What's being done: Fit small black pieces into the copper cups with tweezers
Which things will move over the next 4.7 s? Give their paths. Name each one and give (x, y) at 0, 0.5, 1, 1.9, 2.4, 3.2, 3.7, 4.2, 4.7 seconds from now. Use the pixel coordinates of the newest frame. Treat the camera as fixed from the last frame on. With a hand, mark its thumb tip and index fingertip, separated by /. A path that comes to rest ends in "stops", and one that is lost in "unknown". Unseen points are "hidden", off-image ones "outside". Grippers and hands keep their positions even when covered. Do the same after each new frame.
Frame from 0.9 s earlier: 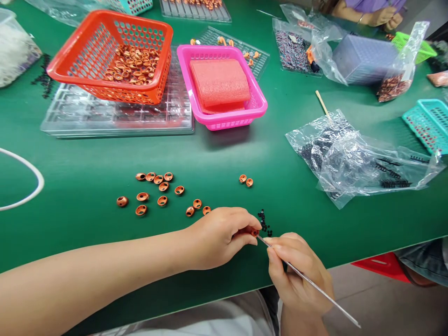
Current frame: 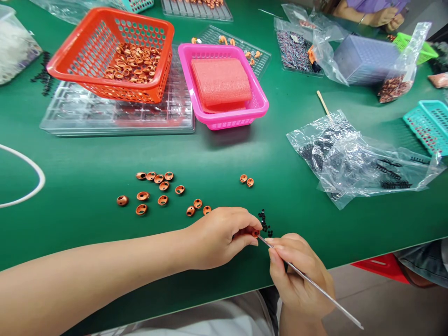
metal tweezers: (309, 281) (308, 280) (305, 285) (324, 277) (322, 276) (352, 279) (327, 251) (313, 245) (313, 246)
copper cup: (255, 233) (254, 233) (252, 232) (214, 213) (215, 214) (215, 214) hidden hidden hidden
copper cup: (244, 178) (244, 178) (244, 178) (244, 178) (246, 180) (250, 206) (252, 227) stops
left hand: (207, 237)/(211, 235) (206, 235)/(209, 236) (205, 235)/(208, 238) (157, 212)/(160, 215) (195, 183)/(198, 173) (199, 239)/(209, 236) (197, 230)/(205, 230) stops
right hand: (225, 252)/(226, 250) (223, 252)/(225, 250) (221, 254)/(222, 252) (235, 254)/(241, 256) (233, 253)/(240, 254) (249, 248)/(257, 249) (241, 235)/(244, 234) (232, 233)/(233, 231) (232, 232)/(233, 229)

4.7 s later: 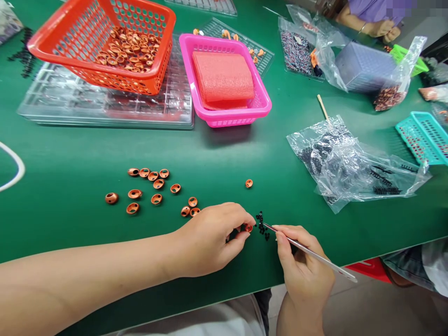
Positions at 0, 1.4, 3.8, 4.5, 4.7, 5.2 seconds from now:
metal tweezers: (309, 252) (301, 254) (307, 280) (299, 279) (297, 280) (296, 282)
right hand: (229, 235)/(231, 233) (224, 239)/(225, 234) (224, 254)/(227, 253) (219, 253)/(222, 252) stops

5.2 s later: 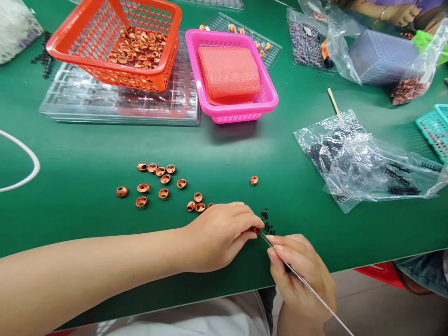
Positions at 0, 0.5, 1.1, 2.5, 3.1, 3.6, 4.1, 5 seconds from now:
metal tweezers: (307, 285) (308, 285) (309, 282) (315, 287) (322, 292) (324, 293) (331, 314) (278, 293)
copper cup: (257, 230) (257, 230) (256, 229) (258, 236) (263, 238) (263, 237) (268, 245) (262, 251)
left hand: (203, 230)/(213, 229) (204, 231)/(212, 230) (203, 230)/(212, 231) (204, 232)/(212, 239) (208, 234)/(217, 237) (208, 235)/(219, 237) (210, 243)/(222, 246) (208, 251)/(217, 256)
right hand: (224, 252)/(226, 251) (226, 252)/(228, 252) (224, 251)/(226, 250) (226, 255)/(227, 254) (229, 253)/(230, 254) (232, 255)/(235, 256) (248, 268)/(237, 254) (225, 273)/(208, 255)

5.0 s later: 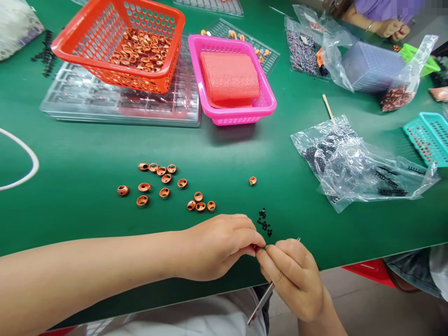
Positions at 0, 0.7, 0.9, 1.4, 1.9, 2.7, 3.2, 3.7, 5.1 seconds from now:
metal tweezers: (272, 287) (267, 285) (266, 285) (266, 278) (306, 287) (269, 278) (267, 277) (277, 272) (330, 252)
copper cup: (257, 247) (256, 246) (255, 246) (254, 242) (256, 239) (255, 245) (253, 243) (232, 219) (199, 211)
copper cup: (253, 180) (253, 180) (253, 180) (253, 180) (253, 180) (253, 180) (253, 180) (253, 180) (256, 222)
left hand: (206, 248)/(214, 253) (204, 245)/(212, 253) (203, 245)/(211, 253) (200, 242)/(209, 251) (205, 241)/(214, 243) (206, 245)/(217, 252) (203, 245)/(212, 251) (176, 226)/(184, 231) (201, 225)/(209, 225)
right hand: (222, 270)/(206, 252) (222, 271)/(201, 252) (221, 272)/(200, 254) (210, 259)/(199, 254) (227, 251)/(229, 250) (213, 258)/(205, 248) (211, 260)/(202, 251) (212, 253)/(214, 261) (245, 235)/(239, 224)

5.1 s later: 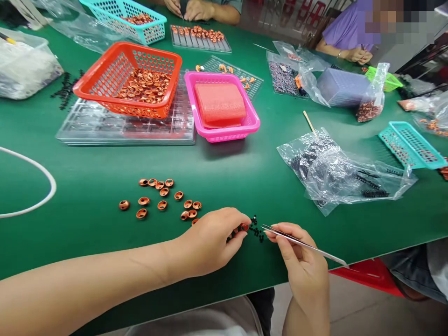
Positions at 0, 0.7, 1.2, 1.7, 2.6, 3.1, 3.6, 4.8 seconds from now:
metal tweezers: (305, 245) (290, 236) (286, 242) (284, 244) (291, 252) (281, 256) (280, 259) (279, 270)
right hand: (233, 237)/(228, 228) (225, 234)/(223, 225) (222, 235)/(219, 227) (220, 238)/(218, 228) (225, 244)/(224, 237) (218, 248)/(213, 240) (217, 249)/(213, 242) (213, 250)/(210, 243)

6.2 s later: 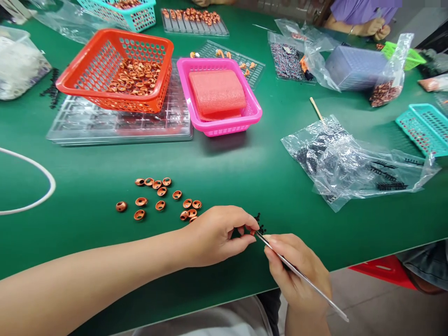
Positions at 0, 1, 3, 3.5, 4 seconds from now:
metal tweezers: (302, 276) (300, 276) (300, 281) (293, 302) (272, 285)
copper cup: (252, 231) (251, 228) (253, 229) (257, 241) (257, 250)
left hand: (202, 237)/(207, 233) (200, 234)/(211, 229) (201, 231)/(209, 232) (201, 241)/(210, 243) (202, 249)/(209, 256)
right hand: (220, 251)/(220, 243) (221, 250)/(219, 244) (224, 254)/(222, 249) (232, 263)/(223, 253) (215, 267)/(204, 253)

